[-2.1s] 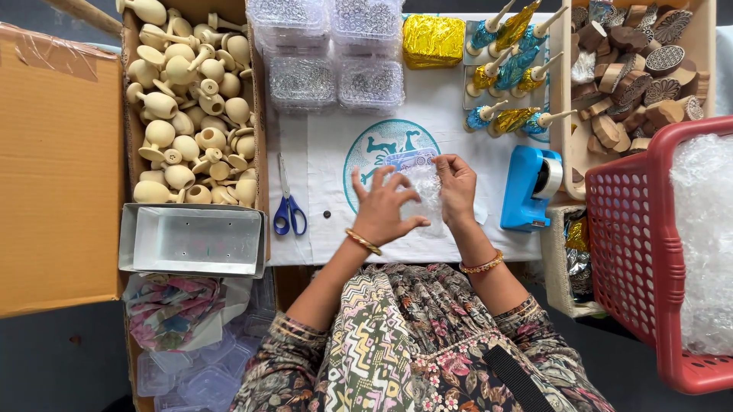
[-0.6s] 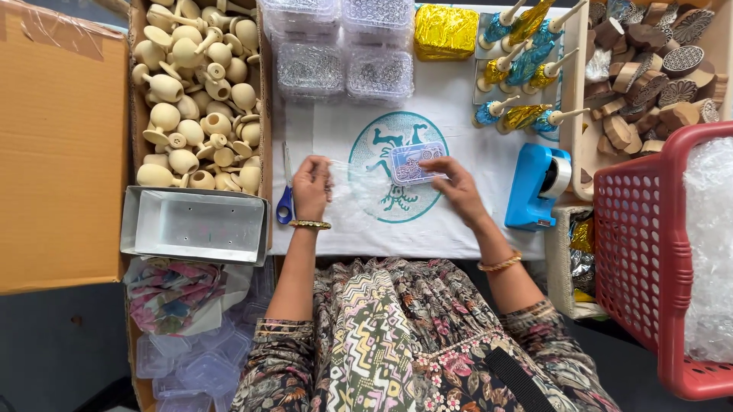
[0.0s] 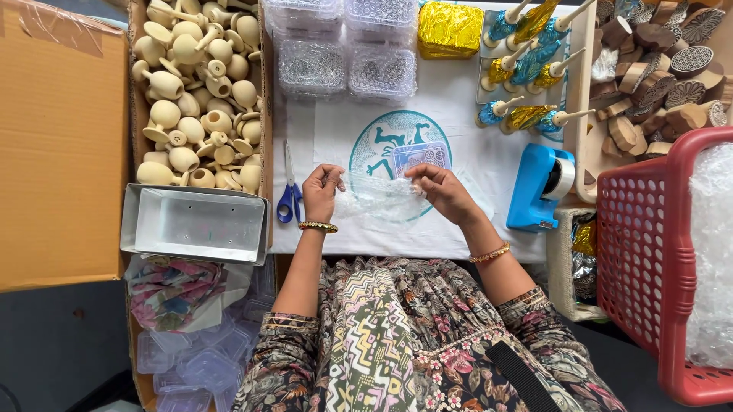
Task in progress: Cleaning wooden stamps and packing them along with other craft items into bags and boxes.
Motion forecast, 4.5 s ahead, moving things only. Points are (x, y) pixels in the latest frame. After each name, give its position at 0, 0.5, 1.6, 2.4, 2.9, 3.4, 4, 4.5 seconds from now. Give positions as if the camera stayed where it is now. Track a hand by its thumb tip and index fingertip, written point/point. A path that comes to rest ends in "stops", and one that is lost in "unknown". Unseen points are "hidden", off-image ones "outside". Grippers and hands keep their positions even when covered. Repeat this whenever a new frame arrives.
clear bubble wrap sheet: (380, 201) (392, 186) (407, 192) (421, 218) (389, 206) stops
left hand: (338, 168)/(341, 171) (350, 178)/(353, 159) (405, 178)/(400, 179) (418, 204)/(419, 207) (360, 168)/(365, 170) (356, 166)/(360, 169) (363, 170)/(366, 174) (364, 167)/(368, 170)
right hand: (419, 183)/(412, 174) (424, 178)/(424, 166) (412, 184)/(408, 174) (499, 148)/(498, 148) (476, 216)/(482, 216) (520, 254)/(522, 254) (570, 259)/(570, 255) (577, 274)/(575, 264)

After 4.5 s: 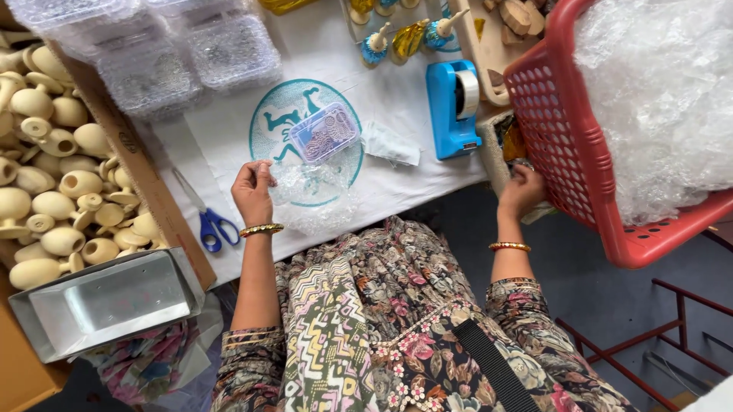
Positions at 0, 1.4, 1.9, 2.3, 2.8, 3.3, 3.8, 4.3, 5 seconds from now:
clear bubble wrap sheet: (312, 195) (317, 186) (312, 175) (321, 173) (251, 174) (253, 172) (256, 163) (292, 171) (286, 175)
small clear lavender plastic box: (324, 133) (324, 133) (324, 133) (324, 133) (311, 144) (305, 146) (324, 141) (270, 169) (270, 169)
left hand: (264, 164)/(270, 165) (275, 214)/(272, 186) (310, 171)/(299, 161) (285, 166)/(286, 173) (230, 193)/(219, 194) (303, 227)/(305, 200) (281, 181)/(276, 176) (266, 189)/(277, 188) (258, 172)/(254, 173)
right hand: (521, 177)/(516, 168) (352, 143)/(352, 140) (311, 164)/(317, 141) (340, 137)/(341, 139) (339, 155)/(328, 121) (332, 163)/(298, 131) (337, 168)/(332, 122) (313, 142)/(308, 136) (302, 174)/(294, 152)

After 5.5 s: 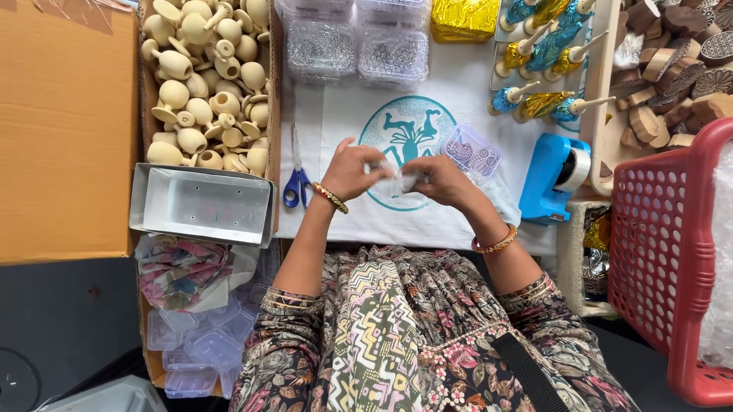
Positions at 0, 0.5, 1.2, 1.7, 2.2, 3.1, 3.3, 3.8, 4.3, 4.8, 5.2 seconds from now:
clear bubble wrap sheet: (395, 181) (397, 174) (396, 179) (398, 167) (398, 155) (398, 174) (404, 176) (410, 206) (420, 215) (420, 213) (427, 222)
left hand: (390, 174)/(384, 161) (378, 149)/(383, 157) (393, 158)/(395, 166) (409, 181)/(400, 154) (373, 165)/(384, 150) (406, 169)/(397, 165) (407, 167)/(402, 166) (416, 189)/(421, 175) (409, 183)/(419, 180) (412, 174)/(420, 176) (416, 173)/(421, 187)
right hand: (410, 188)/(405, 174) (408, 176)/(412, 141) (406, 163)/(409, 158) (407, 164)/(412, 154) (423, 166)/(434, 145) (413, 159)/(431, 109) (420, 159)/(438, 110) (416, 159)/(431, 118) (431, 162)/(435, 121) (422, 169)/(444, 115) (425, 150)/(444, 113)

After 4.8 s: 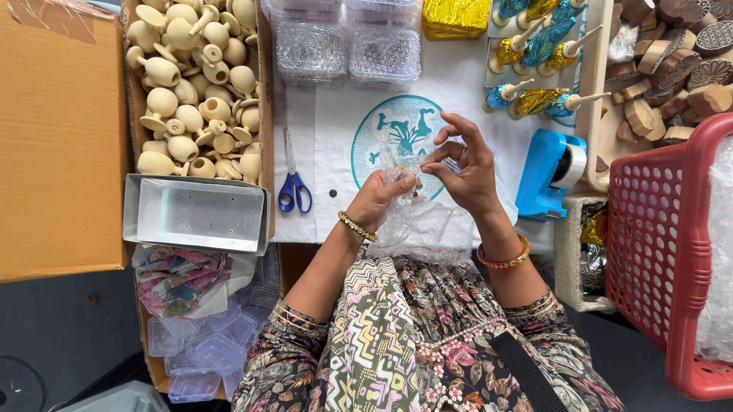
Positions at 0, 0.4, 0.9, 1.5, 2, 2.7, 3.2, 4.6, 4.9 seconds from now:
clear bubble wrap sheet: (418, 215) (425, 223) (422, 244) (402, 209) (399, 194) (401, 202) (405, 209) (435, 209) (447, 216)
left hand: (410, 175)/(418, 176) (413, 173)/(419, 188) (418, 213)/(417, 227) (412, 194)/(416, 178) (401, 164)/(401, 162) (410, 177)/(404, 174) (403, 188)/(414, 181) (430, 203)/(425, 197) (440, 217)/(436, 210)
right hand: (420, 170)/(442, 116) (422, 151)/(441, 114) (459, 125)/(485, 84) (420, 170)/(423, 134) (423, 161)/(434, 120) (428, 159)/(428, 150) (422, 163)/(426, 161) (591, 221)/(589, 221) (597, 275)/(597, 276)

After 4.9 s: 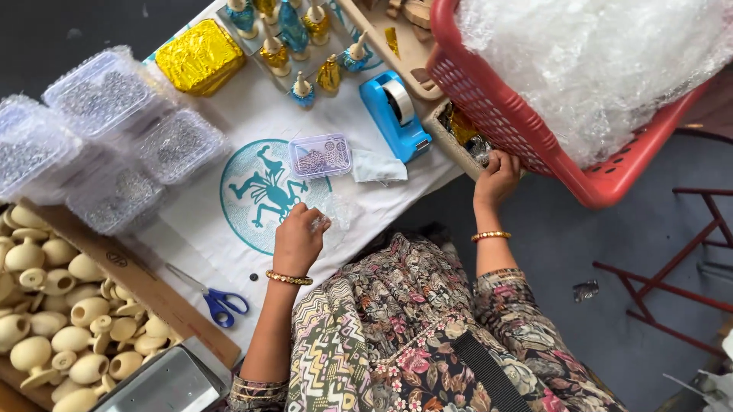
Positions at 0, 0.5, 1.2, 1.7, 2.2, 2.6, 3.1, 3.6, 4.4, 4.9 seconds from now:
clear bubble wrap sheet: (332, 217) (346, 213) (345, 215) (333, 211) (298, 226) (271, 196) (258, 205) (260, 211) (252, 207) (278, 193)
small clear lavender plastic box: (320, 156) (320, 156) (320, 156) (320, 156) (320, 156) (320, 156) (320, 156) (320, 156) (312, 149) (291, 150)
left hand: (327, 224)/(320, 221) (334, 222)/(329, 217) (335, 223)/(331, 219) (325, 213)/(320, 210) (279, 223)/(281, 216) (244, 249)/(248, 237) (280, 227)/(281, 208) (285, 240)/(268, 209) (303, 243)/(257, 212) (322, 216)/(269, 195)
right hand: (493, 151)/(494, 151) (487, 163)/(487, 161) (484, 173)/(484, 169) (489, 183)/(503, 156) (336, 212)/(312, 204) (346, 168)/(339, 169) (314, 213)/(282, 210) (351, 215)/(347, 222) (327, 174)/(296, 144) (314, 179)/(286, 136)

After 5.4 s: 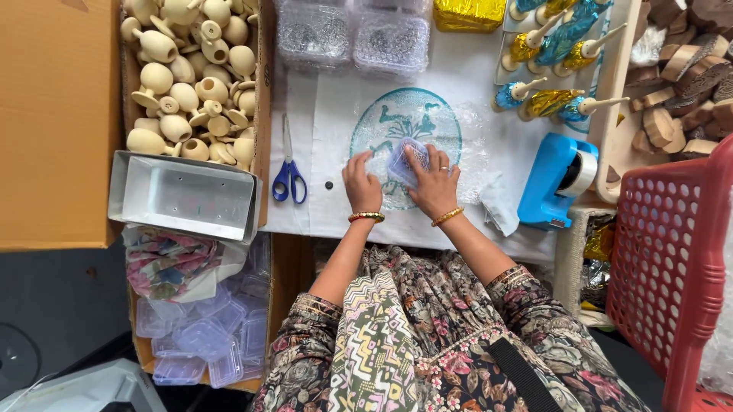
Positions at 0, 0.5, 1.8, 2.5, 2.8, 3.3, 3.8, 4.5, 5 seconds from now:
clear bubble wrap sheet: (421, 151) (424, 148) (421, 154) (419, 149) (416, 151) (413, 153) (409, 152) (408, 164) (412, 168)
small clear lavender plastic box: (410, 164) (415, 165) (411, 168) (411, 165) (411, 166) (412, 165) (434, 149) (472, 138) (398, 179)
left hand: (372, 177)/(372, 153) (406, 142)/(414, 129) (390, 154)/(405, 130) (366, 165)/(354, 135) (381, 204)/(376, 176) (392, 210)/(379, 174) (405, 215)/(414, 186) (371, 167)/(376, 157) (377, 148)/(370, 140)
right hand: (408, 190)/(406, 149) (409, 193)/(411, 152) (409, 193)/(409, 152) (408, 193)/(407, 153) (408, 193)/(408, 154) (407, 192)/(408, 152) (426, 179)/(437, 135) (455, 177)/(479, 119) (410, 206)/(393, 166)

